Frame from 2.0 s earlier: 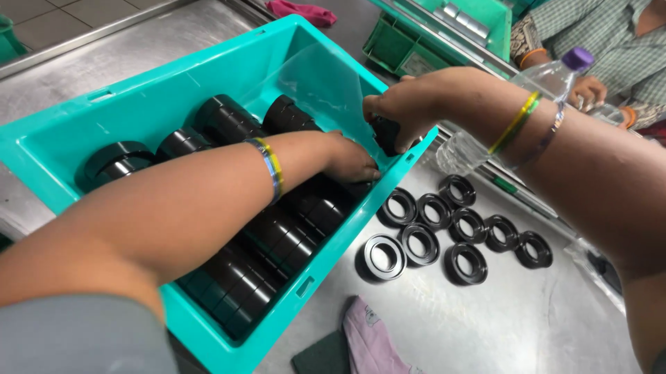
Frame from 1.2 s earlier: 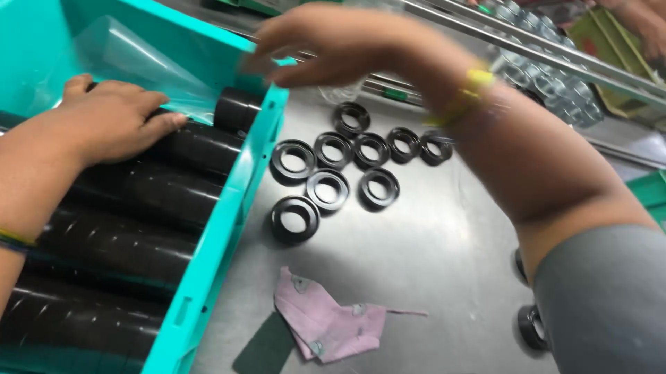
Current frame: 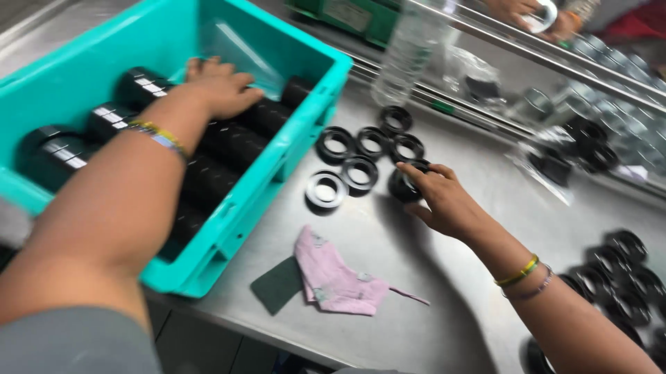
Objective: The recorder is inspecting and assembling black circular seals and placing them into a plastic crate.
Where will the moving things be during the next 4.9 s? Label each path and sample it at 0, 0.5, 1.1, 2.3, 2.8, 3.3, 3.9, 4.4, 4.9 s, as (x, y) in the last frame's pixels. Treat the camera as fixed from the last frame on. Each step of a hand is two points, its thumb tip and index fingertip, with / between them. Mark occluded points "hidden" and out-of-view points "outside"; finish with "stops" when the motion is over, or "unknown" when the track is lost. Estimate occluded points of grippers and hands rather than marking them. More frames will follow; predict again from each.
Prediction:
black circular seal: (413, 175) (361, 68) (268, 75) (271, 72) (271, 72) (271, 72) (271, 72) hidden hidden
black circular seal: (409, 181) (347, 74) (280, 81) (282, 78) (282, 78) (282, 78) (282, 78) hidden hidden
black circular seal: (405, 187) (334, 81) (290, 85) (291, 82) (291, 82) (291, 82) (291, 82) hidden hidden
black circular seal: (407, 150) (407, 150) hidden (370, 161) (410, 149) (233, 43) (243, 49) stops
black circular seal: (371, 143) (371, 143) (371, 143) (363, 168) (399, 156) (240, 51) (253, 55) stops
black circular seal: (359, 173) (359, 173) (359, 173) (357, 176) (387, 164) (246, 59) (263, 61) stops
black circular seal: (394, 121) (394, 121) (394, 121) (394, 121) (394, 121) (394, 121) (394, 121) (356, 129) (345, 151)
black circular seal: (335, 144) (335, 144) (335, 144) (335, 144) (335, 144) (335, 144) (335, 144) (335, 144) (336, 159)
left hand: (258, 94)/(251, 77) (242, 69)/(240, 50) (239, 53)/(236, 63) (252, 84)/(244, 70) (245, 75)/(236, 66) (237, 75)/(223, 42) (244, 74)/(240, 46) (244, 76)/(236, 57) (209, 55)/(203, 40)
right hand: (405, 204)/(395, 169) (345, 103)/(334, 41) (269, 76)/(253, 77) (372, 188)/(371, 156) (397, 153)/(402, 122) (254, 67)/(222, 31) (367, 51)/(369, 53) (358, 149)/(362, 128) (349, 175)/(353, 143)

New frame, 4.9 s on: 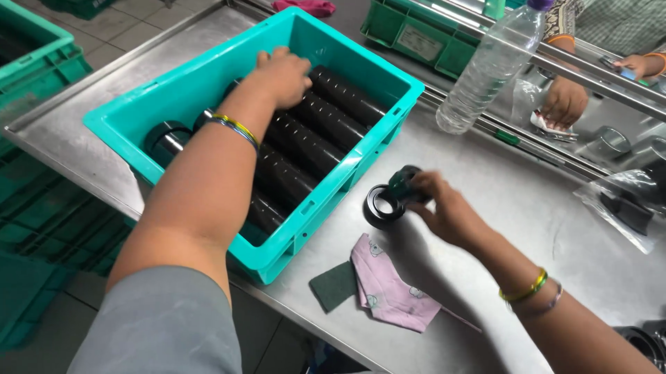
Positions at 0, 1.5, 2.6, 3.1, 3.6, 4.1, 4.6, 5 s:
black circular seal: (411, 182) (262, 65) (273, 72) hidden hidden hidden hidden hidden
black circular seal: (402, 188) (270, 70) (282, 78) hidden hidden hidden hidden hidden
black circular seal: (383, 205) (281, 78) (275, 78) hidden hidden hidden hidden hidden
left hand: (307, 84)/(304, 72) outside (234, 1)/outside (302, 75)/(290, 48) (448, 126)/(430, 98) outside outside (652, 372)/outside
right hand: (413, 204)/(422, 175) (278, 83)/(254, 72) (363, 19)/(355, 19) (656, 295)/(651, 268) unknown

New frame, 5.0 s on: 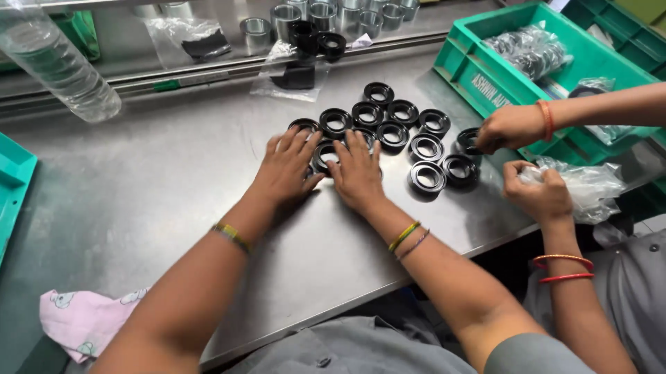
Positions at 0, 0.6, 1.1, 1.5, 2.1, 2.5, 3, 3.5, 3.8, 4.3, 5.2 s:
black circular seal: hidden (222, 177) (237, 191) (252, 192) (244, 190) (248, 194) (249, 191) (229, 191) (213, 195) (131, 196) (92, 205)
black circular seal: (304, 132) (310, 138) (310, 138) (310, 138) (310, 138) (310, 138) (310, 138) (310, 138) (310, 138) (271, 156) (231, 191)
left hand: (322, 189)/(318, 145) (224, 175)/(224, 173) (238, 211)/(241, 182) (244, 215)/(238, 181) (235, 216)/(234, 178) (241, 219)/(238, 181) (241, 217)/(241, 182) (178, 190)/(208, 195) (177, 187)/(209, 181) (170, 199)/(131, 176) (239, 210)/(236, 185)
right hand: (326, 171)/(334, 146) (250, 153)/(239, 167) (248, 162)/(234, 187) (224, 209)/(229, 166) (243, 172)/(228, 191) (246, 180)/(240, 184) (245, 166)/(225, 182) (240, 183)/(230, 191) (220, 205)/(222, 168) (266, 164)/(263, 154) (229, 172)/(222, 169)

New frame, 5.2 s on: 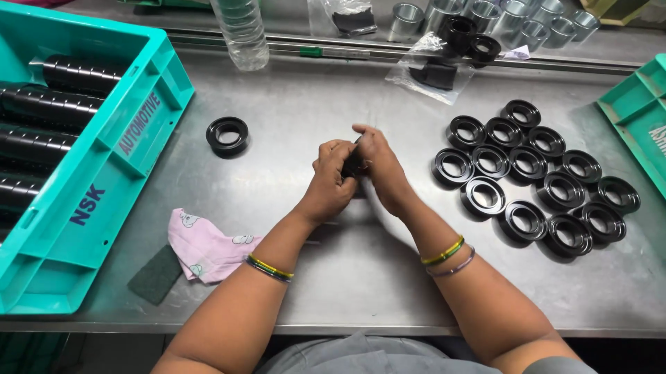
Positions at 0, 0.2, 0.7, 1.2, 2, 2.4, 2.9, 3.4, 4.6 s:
black circular seal: (355, 159) (353, 159) (355, 159) (351, 153) (296, 136) stops
black circular seal: (453, 167) (453, 167) (453, 167) (453, 167) (385, 163) (377, 159) (368, 165) (371, 161) (347, 164)
left hand: (357, 178)/(362, 154) (351, 179)/(360, 153) (354, 177)/(360, 148) (326, 137)/(343, 157) (369, 183)/(356, 144) (367, 187)/(379, 168) (360, 187)/(375, 159) (363, 184)/(375, 155) (327, 142)/(360, 142)
right hand: (366, 139)/(352, 136) (364, 140)/(349, 140) (369, 137)/(349, 137) (346, 158)/(355, 137) (392, 127)/(385, 139) (392, 132)/(365, 142) (382, 144)/(358, 154) (379, 147)/(363, 142) (354, 186)/(347, 152)

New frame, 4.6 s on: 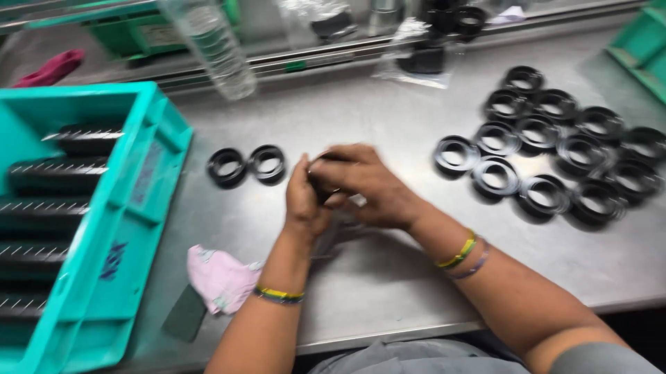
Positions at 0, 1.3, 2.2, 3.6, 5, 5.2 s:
black circular seal: (326, 177) (255, 179) stops
black circular seal: (456, 156) (366, 174) (351, 173) (304, 158) (291, 157) (291, 157)
black circular seal: (497, 138) (497, 138) (497, 138) hidden (357, 174) (354, 172)
left hand: (307, 156)/(339, 148) (362, 201)/(372, 167) (354, 196)/(361, 164) (317, 169)/(303, 139) (358, 198)/(361, 161) (359, 195)/(363, 165)
right hand: (338, 197)/(320, 166) (372, 152)/(361, 159) (360, 161)/(351, 160) (456, 136)/(479, 103) (365, 154)/(352, 158) (360, 161)/(345, 150)

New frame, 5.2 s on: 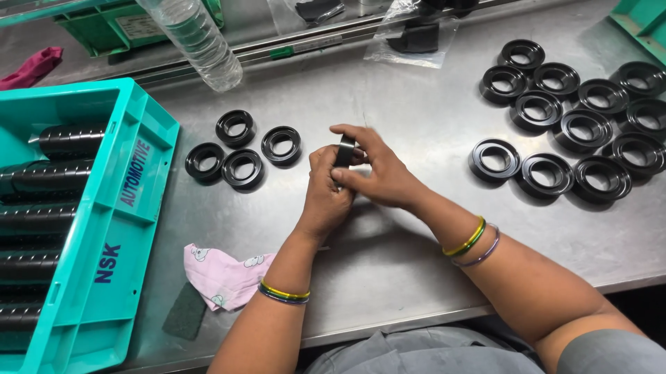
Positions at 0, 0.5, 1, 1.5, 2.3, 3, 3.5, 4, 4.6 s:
black circular seal: (344, 158) (346, 157) (346, 150) (344, 147) (337, 158) (327, 163) (315, 159) (279, 155) (279, 155)
black circular seal: (504, 84) (504, 84) (504, 84) (504, 84) (504, 84) (504, 84) (506, 66) (382, 149) (357, 154)
left hand: (351, 181)/(354, 151) (354, 181)/(357, 154) (342, 160)/(356, 150) (339, 158)/(355, 146) (329, 156)/(353, 159) (292, 145)/(324, 142) (338, 167)/(317, 145) (376, 184)/(355, 153) (357, 184)/(362, 148)
right hand: (349, 146)/(335, 135) (365, 131)/(344, 157) (344, 181)/(344, 123) (346, 177)/(351, 118) (346, 185)/(339, 132) (342, 176)/(338, 153) (458, 101)/(484, 70) (374, 115)/(369, 127) (364, 126)/(349, 147)

